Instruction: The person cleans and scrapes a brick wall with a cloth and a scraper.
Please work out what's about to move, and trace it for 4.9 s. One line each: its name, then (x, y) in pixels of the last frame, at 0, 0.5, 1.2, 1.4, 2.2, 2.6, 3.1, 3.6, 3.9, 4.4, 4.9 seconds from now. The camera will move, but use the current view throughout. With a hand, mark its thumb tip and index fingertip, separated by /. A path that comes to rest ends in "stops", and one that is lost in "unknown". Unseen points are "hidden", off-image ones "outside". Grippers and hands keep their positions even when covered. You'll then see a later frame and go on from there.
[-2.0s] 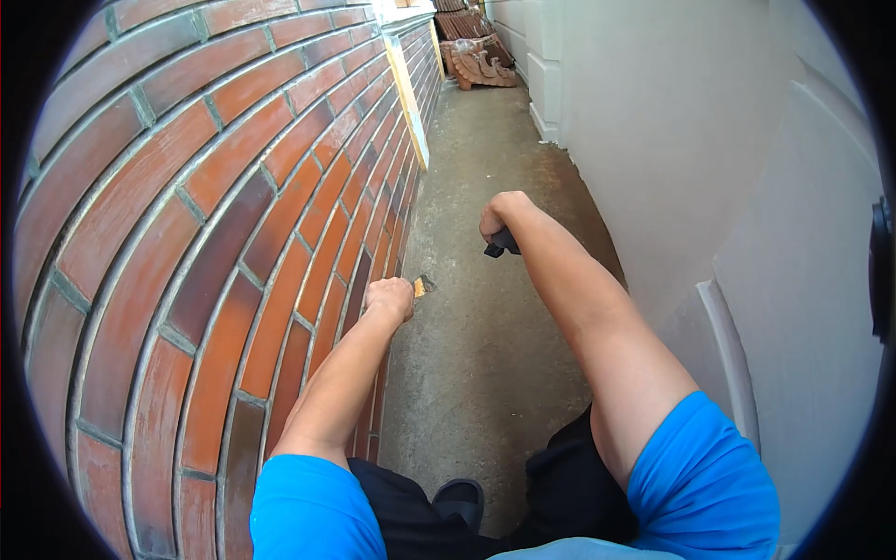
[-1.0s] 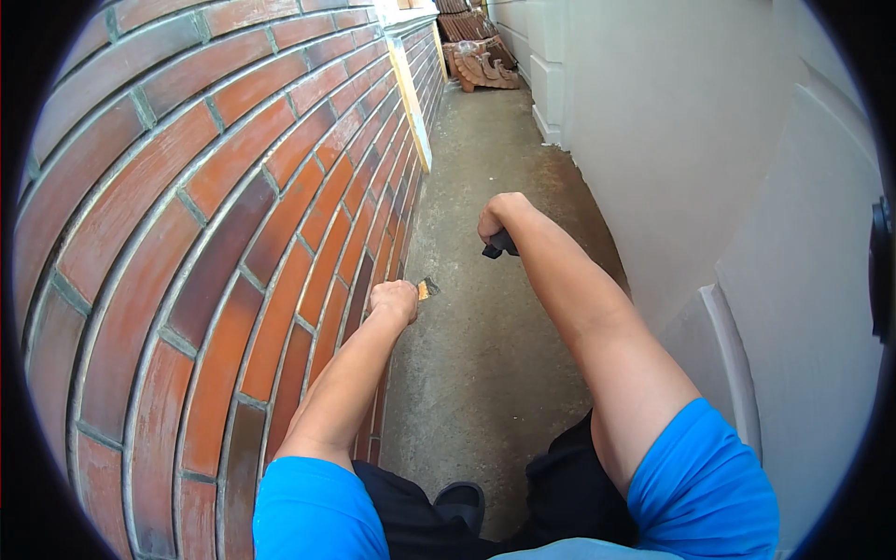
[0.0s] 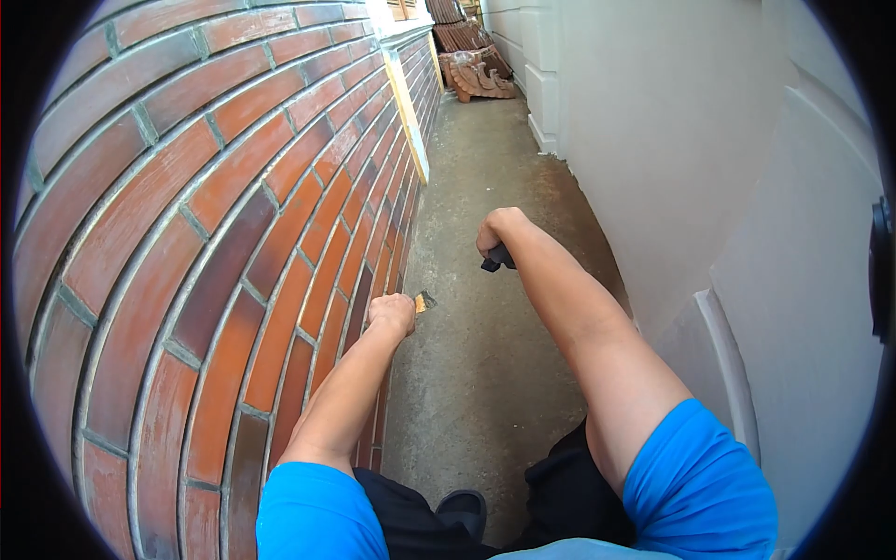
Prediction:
metal scraper with yellow handle: (420, 302) (419, 303) (416, 294) (416, 290) (417, 283) (413, 274) hidden hidden hidden hidden hidden
left hand: (408, 320)/(400, 315) (402, 319)/(401, 315) (403, 314)/(402, 311) (404, 314)/(401, 312) (411, 305)/(406, 306) (413, 282)/(405, 295) (414, 285)/(409, 290) (412, 287)/(408, 293) stops

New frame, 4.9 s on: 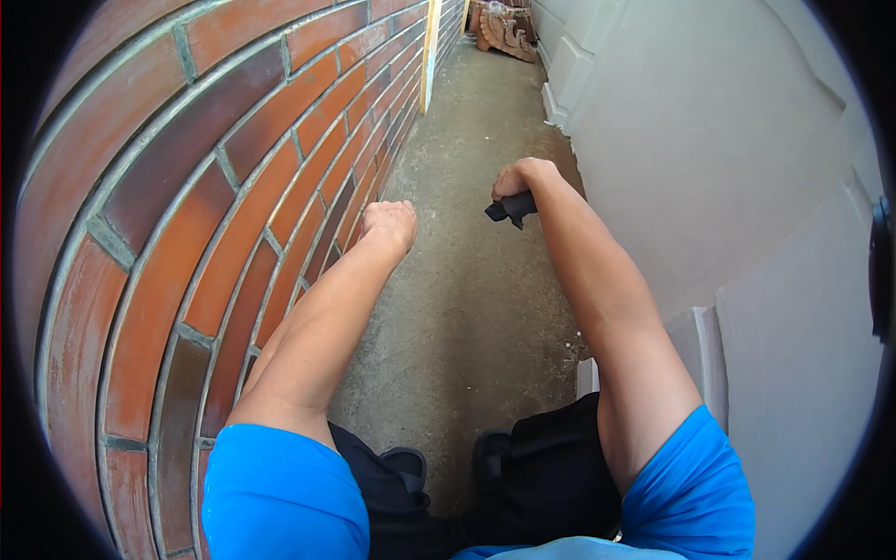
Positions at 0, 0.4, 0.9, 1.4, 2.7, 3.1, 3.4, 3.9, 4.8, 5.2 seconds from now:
dark grey cloth with red patch: (512, 209) (511, 208) (511, 206) (512, 209) (504, 208) (497, 210) (492, 210) (499, 211) stops
right hand: (509, 202)/(514, 210) (505, 199)/(511, 206) (507, 199)/(511, 207) (509, 201)/(514, 208) (500, 198)/(505, 207) (496, 204)/(498, 215) (493, 202)/(494, 212) (499, 205)/(500, 214) stops

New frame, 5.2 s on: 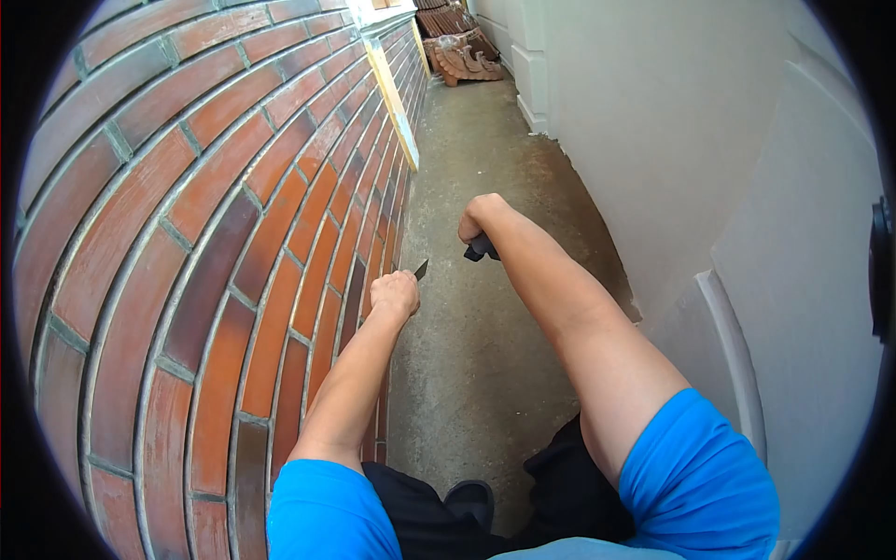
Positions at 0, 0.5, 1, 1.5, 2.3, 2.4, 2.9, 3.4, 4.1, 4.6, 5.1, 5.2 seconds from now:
dark grey cloth with red patch: (482, 248) (484, 246) (488, 246) (486, 244) (490, 241) (490, 241) (493, 243) (496, 242) (314, 220) (241, 300) (246, 258) (208, 272)
left hand: (408, 283)/(402, 286) (404, 286)/(401, 286) (401, 287)/(397, 288) (402, 286)/(398, 288) (402, 288)/(402, 287) (402, 288)/(402, 286) (402, 288)/(401, 284) (401, 287)/(400, 284) (396, 313)/(396, 306) (402, 332)/(398, 325) (392, 328)/(393, 304) (384, 336)/(386, 314)
right hand: (481, 241)/(487, 246) (482, 239)/(489, 245) (486, 239)/(491, 243) (484, 237)/(490, 243) (482, 238)/(491, 240) (481, 238)/(491, 240) (485, 238)/(494, 242) (483, 236)/(489, 236) (307, 206)/(313, 186) (238, 308)/(228, 279) (230, 240)/(235, 216) (205, 280)/(206, 256)

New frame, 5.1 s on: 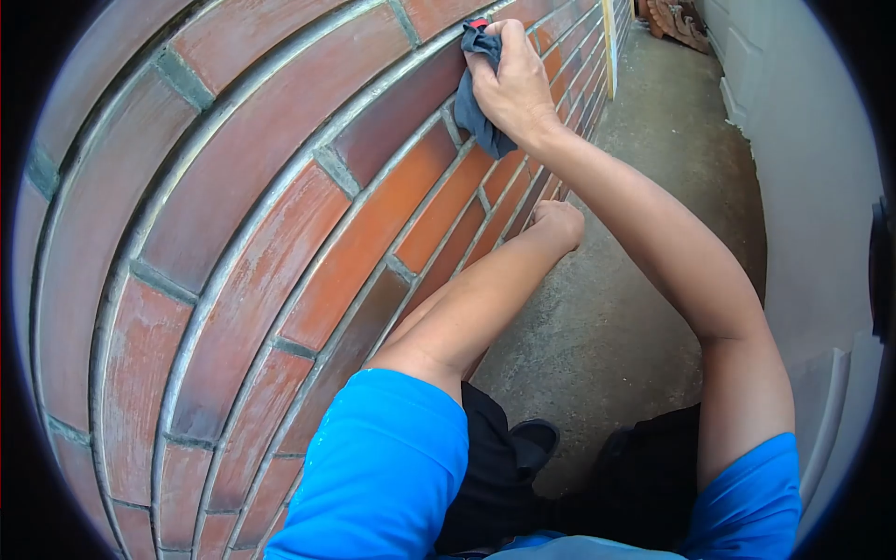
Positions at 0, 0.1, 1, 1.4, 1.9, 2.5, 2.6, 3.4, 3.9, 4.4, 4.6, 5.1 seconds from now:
dark grey cloth with red patch: (479, 87) (436, 77) (281, 214) (367, 73) (425, 12) outside outside (288, 6) (531, 34) (370, 239) (517, 129) (733, 266)
left hand: (568, 237)/(576, 213) (556, 241)/(564, 219) (570, 242)/(572, 226) (578, 242)/(579, 231) (590, 248)/(587, 240) (590, 245)/(595, 233) (595, 242)/(602, 225) (575, 250)/(573, 246) (591, 238)/(589, 219) (606, 216)/(606, 212) (617, 208)/(616, 199) (600, 200)/(600, 196)
right hand: (467, 59)/(483, 38) (428, 85)/(442, 58) (315, 207)/(299, 201) (370, 109)/(366, 67) (433, 0)/outside (379, 7)/outside outside (324, 28)/outside (522, 26)/(526, 19) (398, 241)/(371, 228) (538, 132)/(507, 115) (734, 265)/(735, 259)

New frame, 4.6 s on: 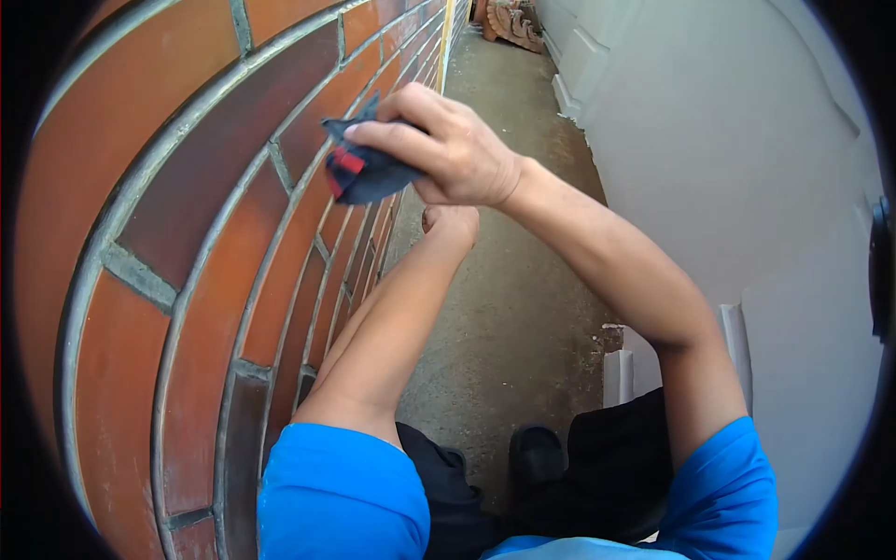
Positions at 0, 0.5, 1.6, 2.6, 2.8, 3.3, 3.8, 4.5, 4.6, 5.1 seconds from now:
metal scraper with yellow handle: hidden hidden (474, 185) (485, 191) stops
dark grey cloth with red patch: (368, 161) (592, 255) (590, 261) stops
left hand: (464, 223)/(461, 213) (445, 219)/(444, 214) (467, 210)/(464, 206) (469, 217)/(471, 212) stops
right hand: (393, 161)/(358, 144) (594, 254)/(592, 248) (588, 262)/(591, 254) stops

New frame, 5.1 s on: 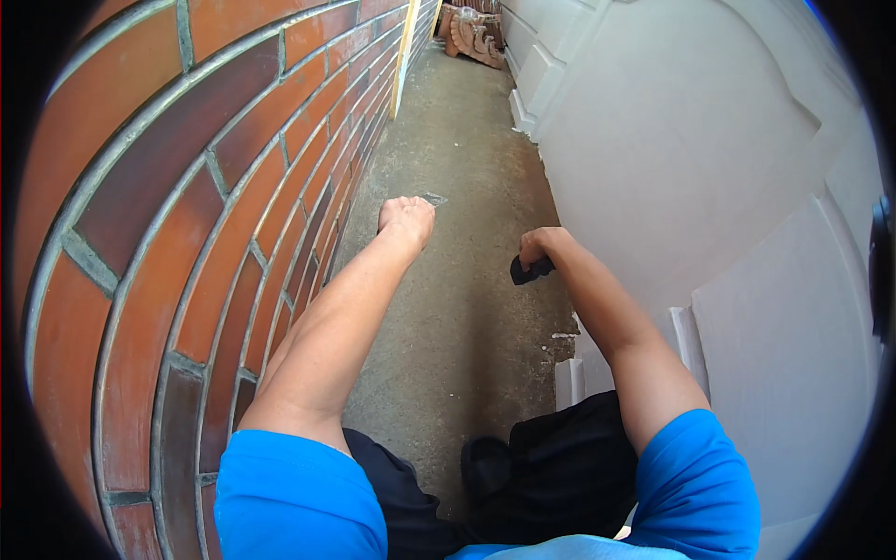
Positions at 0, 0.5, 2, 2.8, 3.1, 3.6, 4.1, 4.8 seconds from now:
metal scraper with yellow handle: (430, 200) (431, 201) (411, 198) (404, 220) (406, 222) (412, 214) stops
dark grey cloth with red patch: (529, 270) (529, 268) (525, 274) (493, 269) stops
left hand: (412, 222)/(413, 220) (415, 224)/(415, 219) (401, 216)/(395, 208) (403, 224)/(388, 227) stops
right hand: (530, 270)/(533, 266) (528, 266)/(530, 263) (522, 273)/(520, 262) (502, 268)/(500, 267) (504, 265)/(499, 260) (506, 265)/(504, 264) (511, 274)/(507, 275) (508, 271)/(502, 269)

